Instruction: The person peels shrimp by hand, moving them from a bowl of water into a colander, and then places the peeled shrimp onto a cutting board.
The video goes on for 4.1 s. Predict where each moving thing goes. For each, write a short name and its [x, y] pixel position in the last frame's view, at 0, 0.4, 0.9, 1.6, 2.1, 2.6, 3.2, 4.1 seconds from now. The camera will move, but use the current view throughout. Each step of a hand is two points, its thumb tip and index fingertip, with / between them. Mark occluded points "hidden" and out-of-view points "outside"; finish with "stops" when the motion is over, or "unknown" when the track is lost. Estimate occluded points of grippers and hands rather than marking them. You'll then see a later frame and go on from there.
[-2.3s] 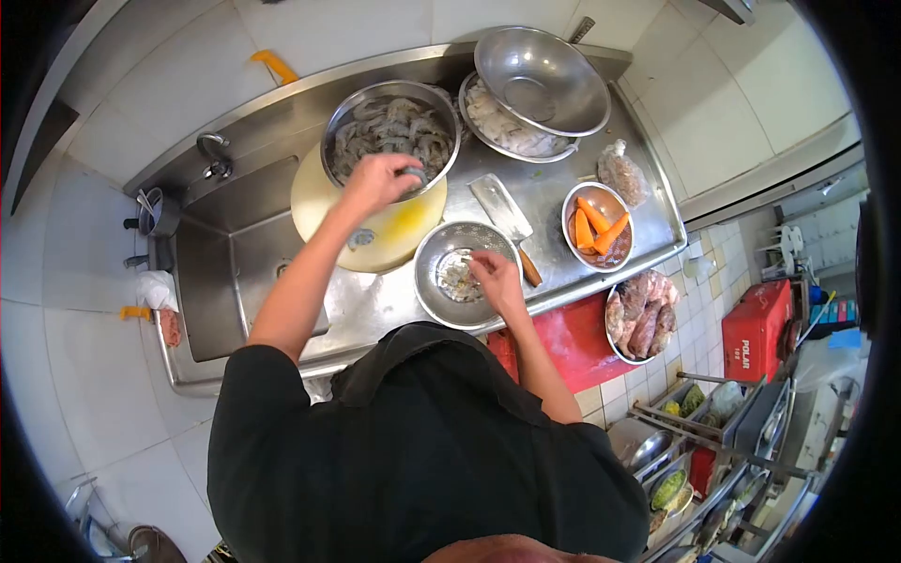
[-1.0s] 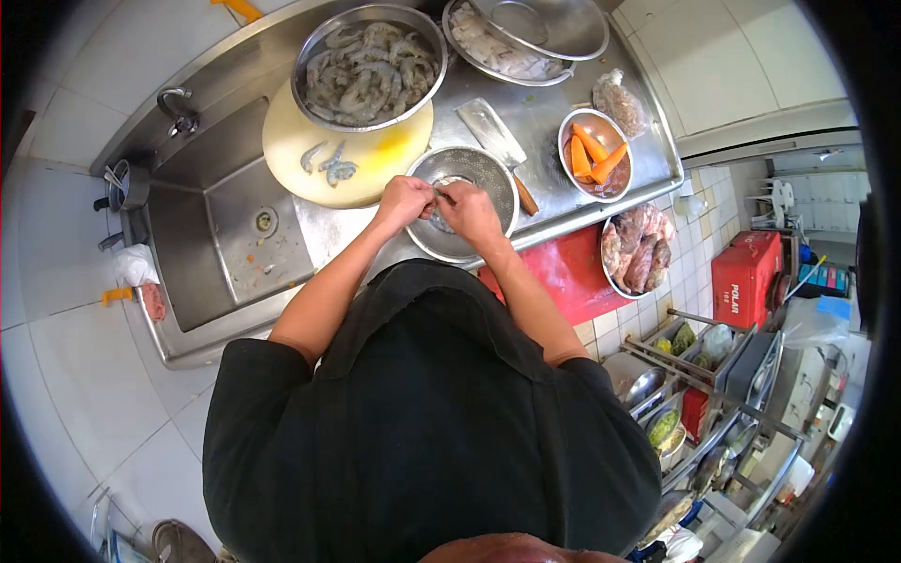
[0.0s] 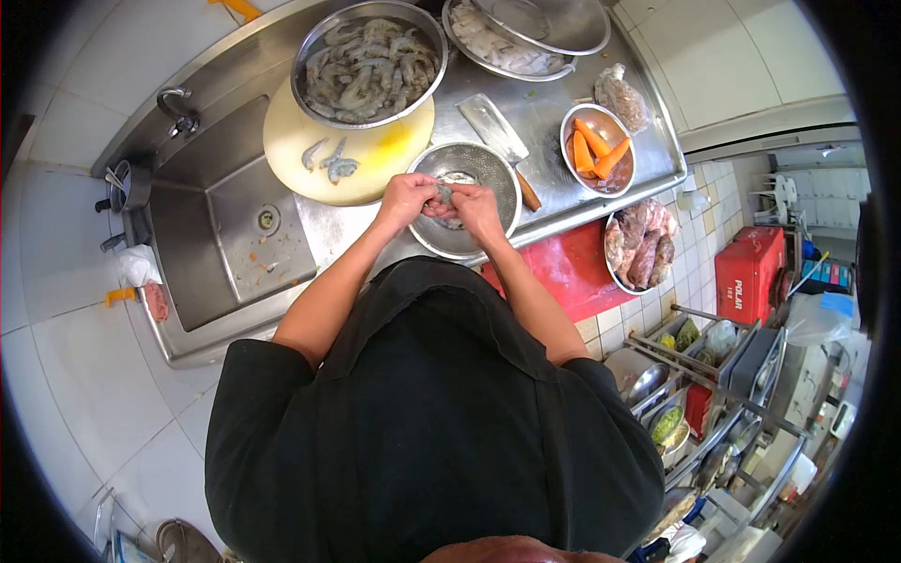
left hand: [436, 189]/[441, 188] [438, 194]/[446, 189] [435, 185]/[438, 182] [448, 201]/[447, 192] [446, 208]/[449, 197] [440, 210]/[440, 210] [441, 216]/[447, 214] [423, 213]/[432, 204]
right hand: [452, 198]/[440, 188] [456, 203]/[445, 201] [455, 190]/[456, 181] [457, 189]/[457, 188] [454, 195]/[455, 196] [447, 201]/[448, 195] stops

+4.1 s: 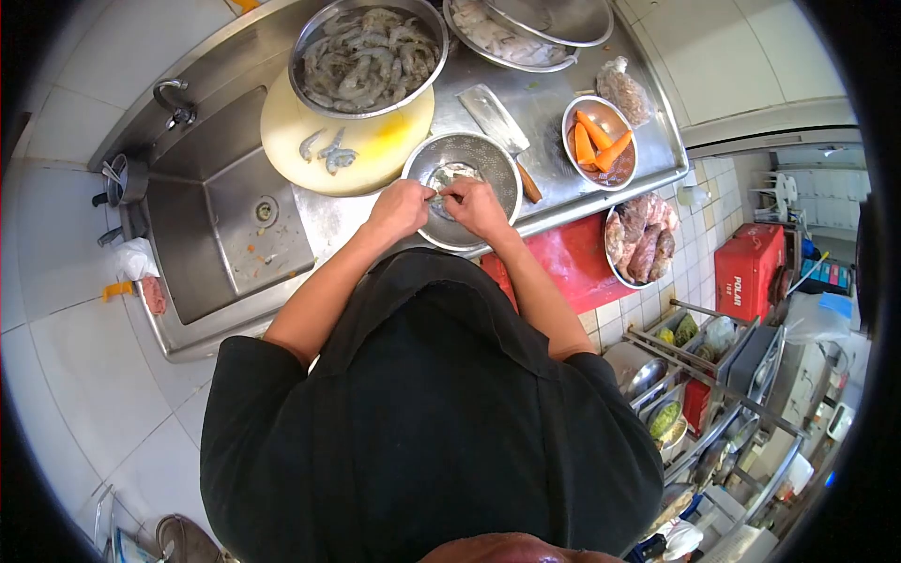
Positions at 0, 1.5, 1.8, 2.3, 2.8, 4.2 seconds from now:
raw grey shrimp: [438, 196] [380, 166] [416, 176] [360, 160] stops
raw grey shrimp: hidden hidden hidden hidden [324, 73] [440, 179]
left hand: [423, 204]/[432, 195] [367, 170]/[362, 161] [409, 180]/[409, 170] [354, 161]/[346, 150] [349, 86]/[335, 83] [433, 181]/[438, 178]
right hand: [450, 199]/[445, 191] [459, 186]/[461, 179] [420, 180]/[422, 168] [462, 203]/[474, 208] [460, 215]/[463, 207] [456, 188]/[458, 172]

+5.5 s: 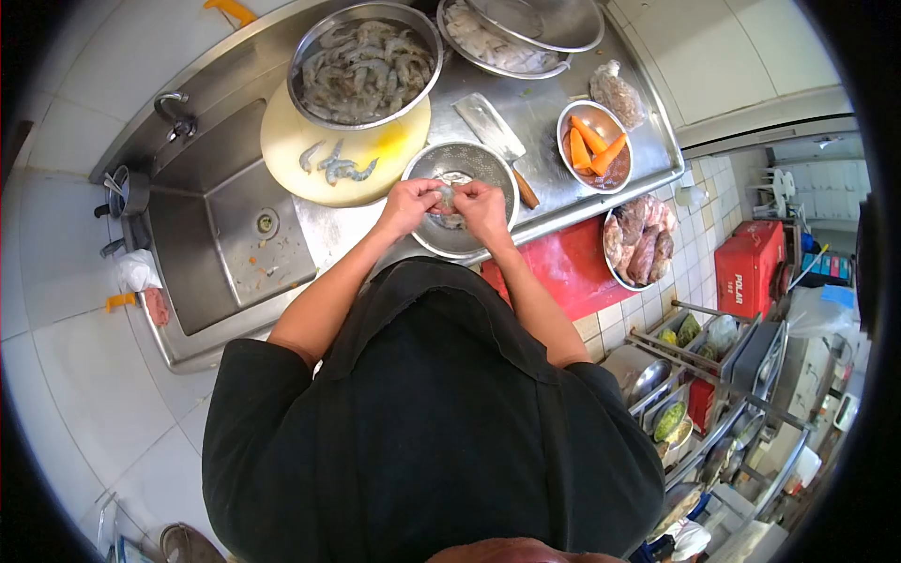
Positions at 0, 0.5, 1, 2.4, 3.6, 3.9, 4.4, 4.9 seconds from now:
raw grey shrimp: [446, 197] [444, 201] [431, 191] [422, 225] [425, 220] [433, 234] [434, 231] [416, 223]
left hand: [438, 195]/[448, 188] [434, 197]/[442, 188] [429, 186]/[428, 182] [421, 228]/[431, 216] [423, 227]/[433, 220] [424, 238]/[435, 234] [426, 236]/[439, 231] [414, 235]/[420, 219]
right hand: [455, 196]/[454, 192] [457, 203]/[456, 203] [476, 202]/[472, 200] [430, 227]/[428, 230] [435, 223]/[429, 230] [441, 237]/[433, 244] [446, 231]/[437, 241] [475, 216]/[477, 217]

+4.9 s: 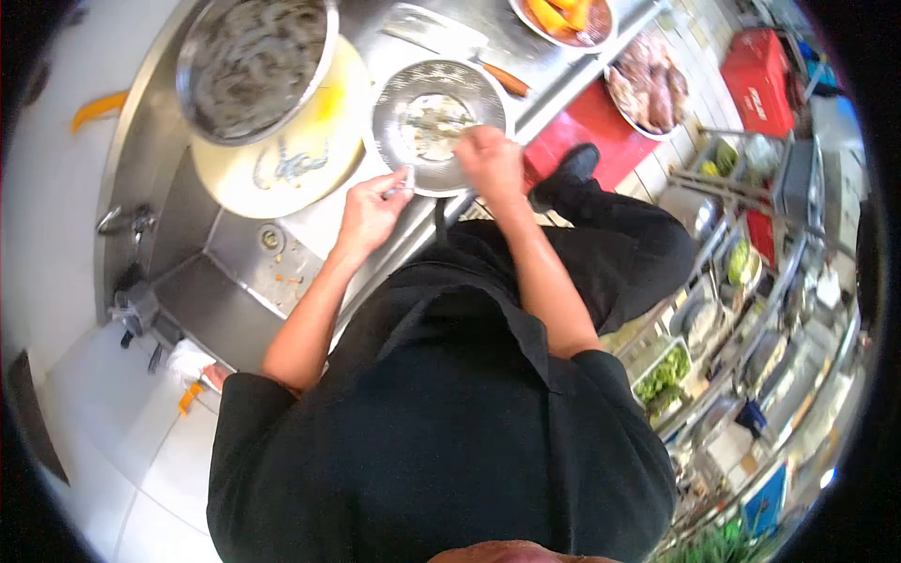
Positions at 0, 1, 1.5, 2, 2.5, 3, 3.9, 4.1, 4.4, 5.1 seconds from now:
raw grey shrimp: hidden hidden [278, 89] [259, 82] [428, 145] [404, 146] [414, 146] [413, 142] [417, 152] [426, 145]
left hand: [408, 196]/[406, 174] [272, 99]/[264, 90] [287, 105]/[281, 103] [266, 82]/[263, 66] [422, 150]/[426, 139] [393, 147]/[398, 147] [400, 148]/[405, 136] [405, 149]/[408, 133] [407, 156]/[413, 141] [407, 148]/[410, 148]
right hand: [464, 141]/[467, 139] [402, 163]/[403, 168] [408, 167]/[411, 168] [412, 151]/[414, 150] [429, 156]/[431, 136] [447, 152]/[446, 131] [430, 146]/[421, 138] [427, 144]/[414, 134] [432, 151]/[412, 142] [427, 154]/[425, 137]

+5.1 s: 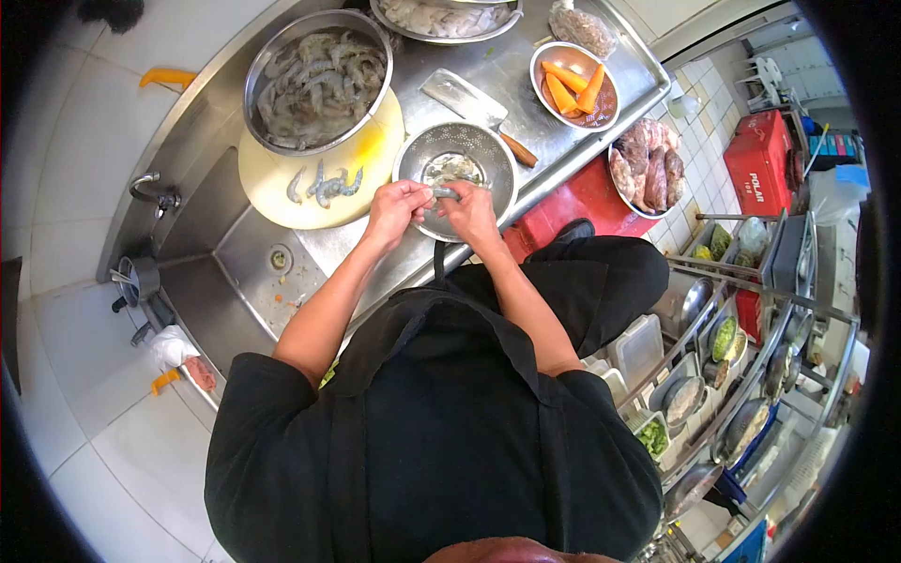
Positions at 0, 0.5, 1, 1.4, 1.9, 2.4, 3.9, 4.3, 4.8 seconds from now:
raw grey shrimp: [443, 193] [437, 191] [445, 196] [438, 201] [435, 207] [425, 210] [423, 206] [328, 193] hidden
left hand: [427, 191]/[429, 193] [438, 183]/[438, 186] [447, 201]/[448, 181] [437, 211]/[436, 192] [429, 222]/[433, 200] [425, 220]/[433, 202] [419, 210]/[415, 203] [338, 200]/[333, 187] [329, 98]/[341, 88]
right hand: [443, 200]/[443, 187] [441, 194]/[441, 179] [454, 191]/[454, 187] [445, 198]/[445, 198] [457, 195]/[461, 198] [430, 203]/[431, 205] [429, 201]/[428, 203] [440, 206]/[446, 201] [407, 247]/[405, 228]

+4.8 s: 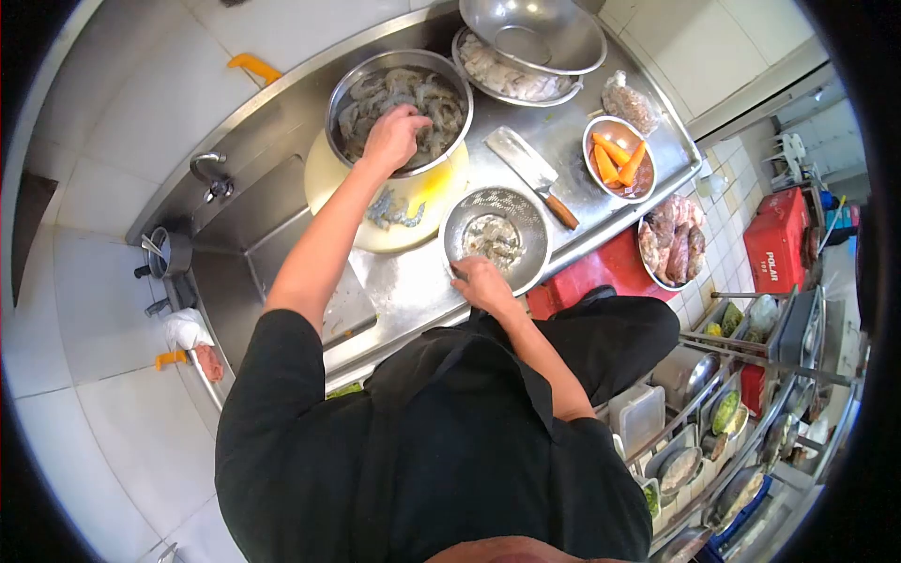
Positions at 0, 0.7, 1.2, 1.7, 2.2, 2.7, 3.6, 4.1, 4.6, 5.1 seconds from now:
raw grey shrimp: [420, 127] [454, 167] [486, 238] [444, 235] [477, 247] [477, 244] [490, 245] [482, 250] [482, 254] [476, 255]
left hand: [412, 131]/[425, 125] [463, 180]/[455, 165] [483, 238]/[484, 234] [459, 218]/[463, 219] [478, 246]/[482, 244] [474, 232]/[481, 223] [489, 253]/[494, 235] [484, 257]/[485, 240] [479, 261]/[485, 244] [468, 266]/[473, 247]
right hand: [455, 282]/[455, 265] [497, 238]/[504, 222] [485, 247]/[488, 236] [498, 244]/[502, 235] [489, 246]/[487, 238] [484, 252]/[482, 251] [499, 245]/[499, 242] [493, 250]/[492, 252] [498, 252]/[498, 256] [531, 241]/[529, 243]

